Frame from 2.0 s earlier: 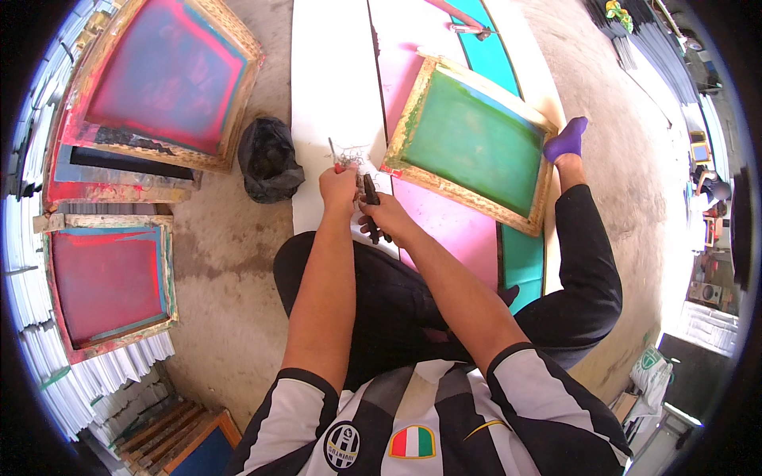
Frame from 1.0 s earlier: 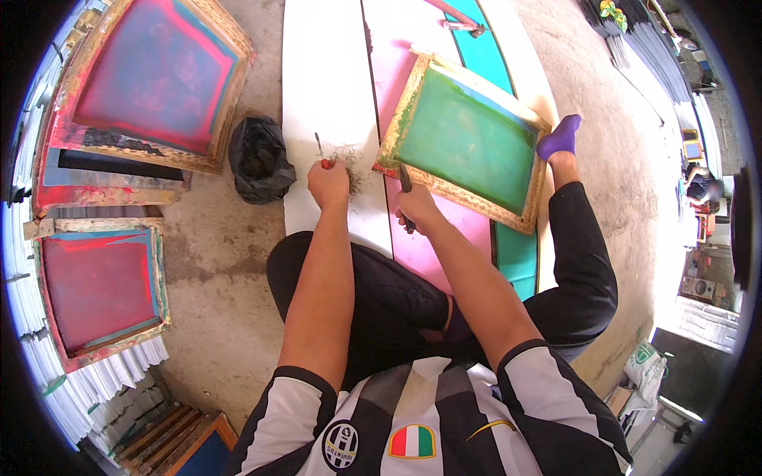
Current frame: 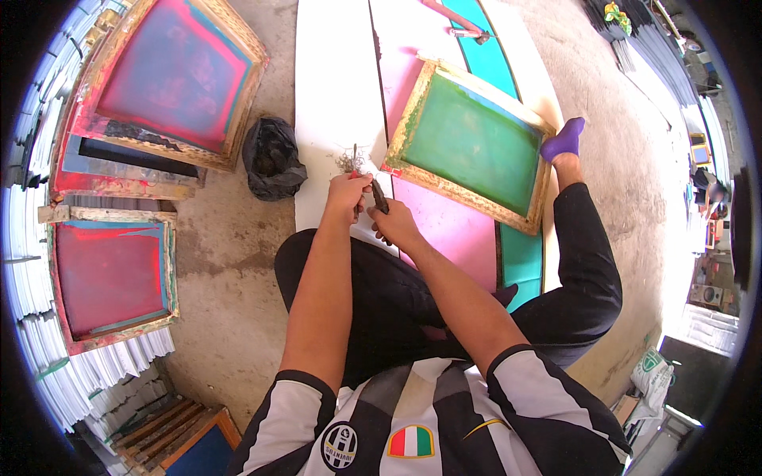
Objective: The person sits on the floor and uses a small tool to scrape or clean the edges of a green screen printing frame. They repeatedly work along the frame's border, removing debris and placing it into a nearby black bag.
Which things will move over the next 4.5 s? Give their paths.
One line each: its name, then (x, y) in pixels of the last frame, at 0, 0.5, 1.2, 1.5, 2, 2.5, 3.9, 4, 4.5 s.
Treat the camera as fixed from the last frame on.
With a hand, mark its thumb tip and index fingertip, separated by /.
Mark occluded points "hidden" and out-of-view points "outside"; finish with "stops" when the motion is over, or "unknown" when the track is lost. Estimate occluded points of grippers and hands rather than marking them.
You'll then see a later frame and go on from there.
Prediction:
small red-handled screwdriver: (355, 173) (334, 168) (339, 166) (339, 167) (356, 175) (333, 173) (348, 165) (349, 167) (359, 174)
black pliers: (381, 205) (417, 199) (420, 198) (415, 194) (378, 204) (369, 209) (407, 191) (404, 192) (385, 202)
left hand: (371, 173)/(368, 183) (352, 162)/(349, 173) (356, 162)/(353, 175) (355, 163)/(351, 175) (367, 172)/(365, 185) (353, 171)/(350, 180) (366, 164)/(362, 174) (367, 166)/(364, 176) (373, 175)/(372, 187)
right hand: (371, 211)/(375, 216) (407, 195)/(407, 197) (410, 194)/(412, 203) (409, 197)/(411, 209) (372, 210)/(375, 218) (362, 211)/(361, 219) (397, 181)/(402, 207) (396, 180)/(404, 204) (383, 210)/(389, 209)

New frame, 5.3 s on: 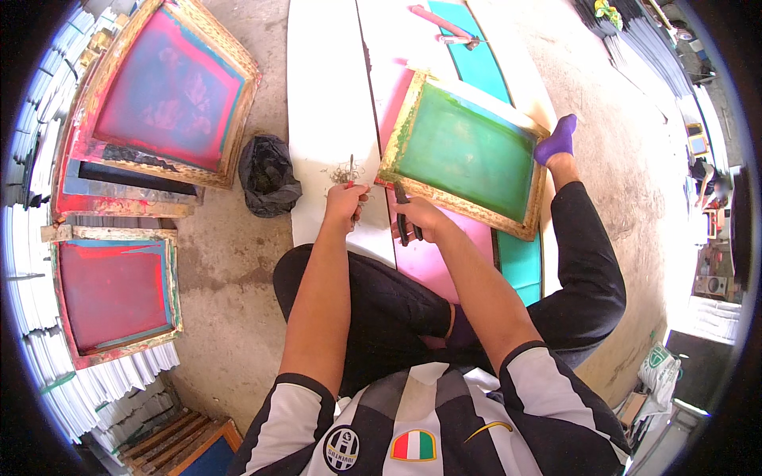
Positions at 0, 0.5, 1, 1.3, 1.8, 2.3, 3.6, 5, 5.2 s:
small red-handled screwdriver: (350, 182) (353, 182) (359, 188) (345, 186) (338, 184) (347, 181) (324, 187) (343, 181) (349, 182)
black pliers: (404, 209) (403, 205) (382, 219) (389, 222) (403, 206) (403, 206) (381, 212) (399, 204) (396, 202)
left hand: (367, 183)/(366, 190) (370, 184)/(369, 191) (375, 192)/(372, 199) (365, 188)/(359, 196) (356, 180)/(349, 191) (364, 179)/(360, 194) (345, 180)/(340, 197) (360, 177)/(357, 191) (366, 179)/(363, 191)
right hand: (393, 205)/(394, 212) (389, 196)/(393, 217) (378, 227)/(386, 228) (379, 223)/(380, 226) (392, 200)/(393, 208) (391, 194)/(393, 210) (372, 210)/(370, 213) (391, 203)/(393, 214) (391, 204)/(398, 209)

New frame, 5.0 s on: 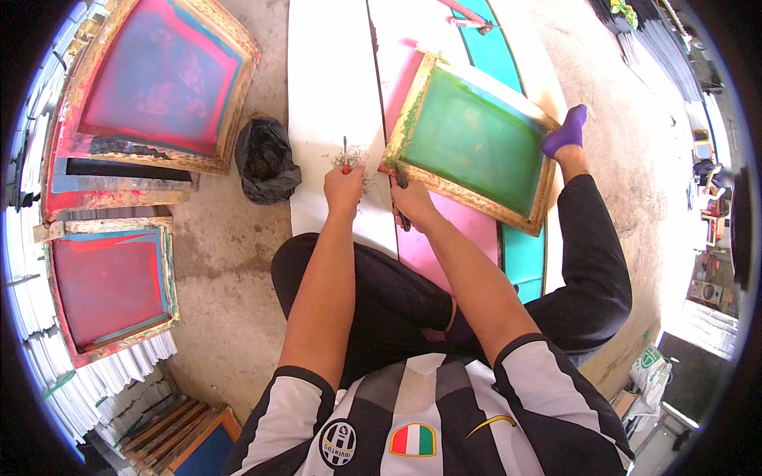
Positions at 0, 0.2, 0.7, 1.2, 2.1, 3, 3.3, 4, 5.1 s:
small red-handled screwdriver: (345, 167) (351, 168) (343, 167) (335, 167) (361, 166) (335, 166) (339, 166) (352, 168) (341, 165)
black pliers: (402, 192) (400, 189) (378, 202) (401, 198) (393, 193) (399, 194) (398, 192) (381, 198) (399, 190)
left hand: (363, 163)/(359, 177) (369, 165)/(365, 178) (360, 167)/(359, 177) (354, 161)/(351, 173) (377, 168)/(375, 179) (352, 160)/(351, 173) (356, 160)/(356, 173) (369, 168)/(366, 176) (359, 162)/(355, 178)
right hand: (395, 191)/(396, 202) (394, 192)/(402, 197) (370, 206)/(372, 208) (392, 181)/(390, 191) (386, 196)/(392, 200) (389, 181)/(386, 190) (389, 185)/(389, 196) (373, 205)/(382, 205) (389, 182)/(392, 195)

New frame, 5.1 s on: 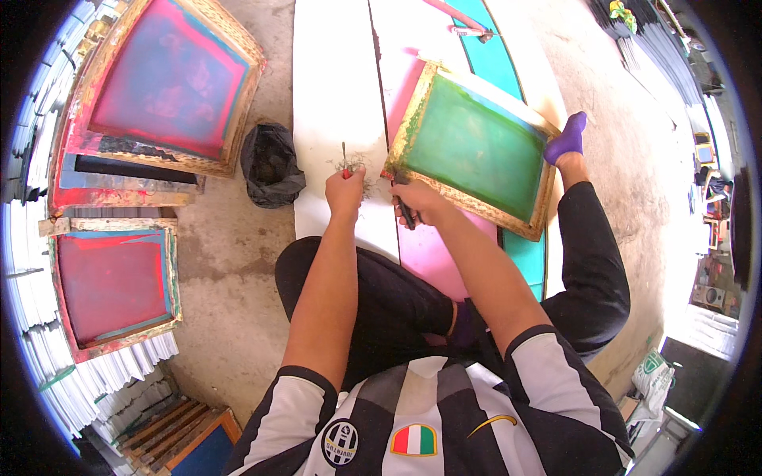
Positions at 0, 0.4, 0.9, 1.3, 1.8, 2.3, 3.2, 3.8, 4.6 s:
small red-handled screwdriver: (345, 171) (349, 171) (352, 177) (350, 178) (327, 174) (387, 181) (437, 177) (436, 143) (465, 88)
black pliers: (402, 196) (397, 193) (395, 186) (377, 202) (379, 215) (426, 214) (470, 187) (468, 150) (479, 148)
left hand: (363, 169)/(359, 184) (365, 169)/(361, 181) (367, 174)/(362, 187) (366, 176)/(366, 185) (350, 170)/(346, 179) (397, 179)/(396, 193) (448, 178)/(437, 186) (447, 144)/(439, 153) (419, 111)/(410, 88)
right hand: (392, 189)/(395, 201) (390, 192)/(391, 204) (390, 186)/(396, 194) (372, 208)/(380, 212) (367, 217)/(371, 222) (415, 222)/(420, 212) (459, 193)/(475, 190) (460, 161)/(475, 145) (466, 97)/(473, 97)

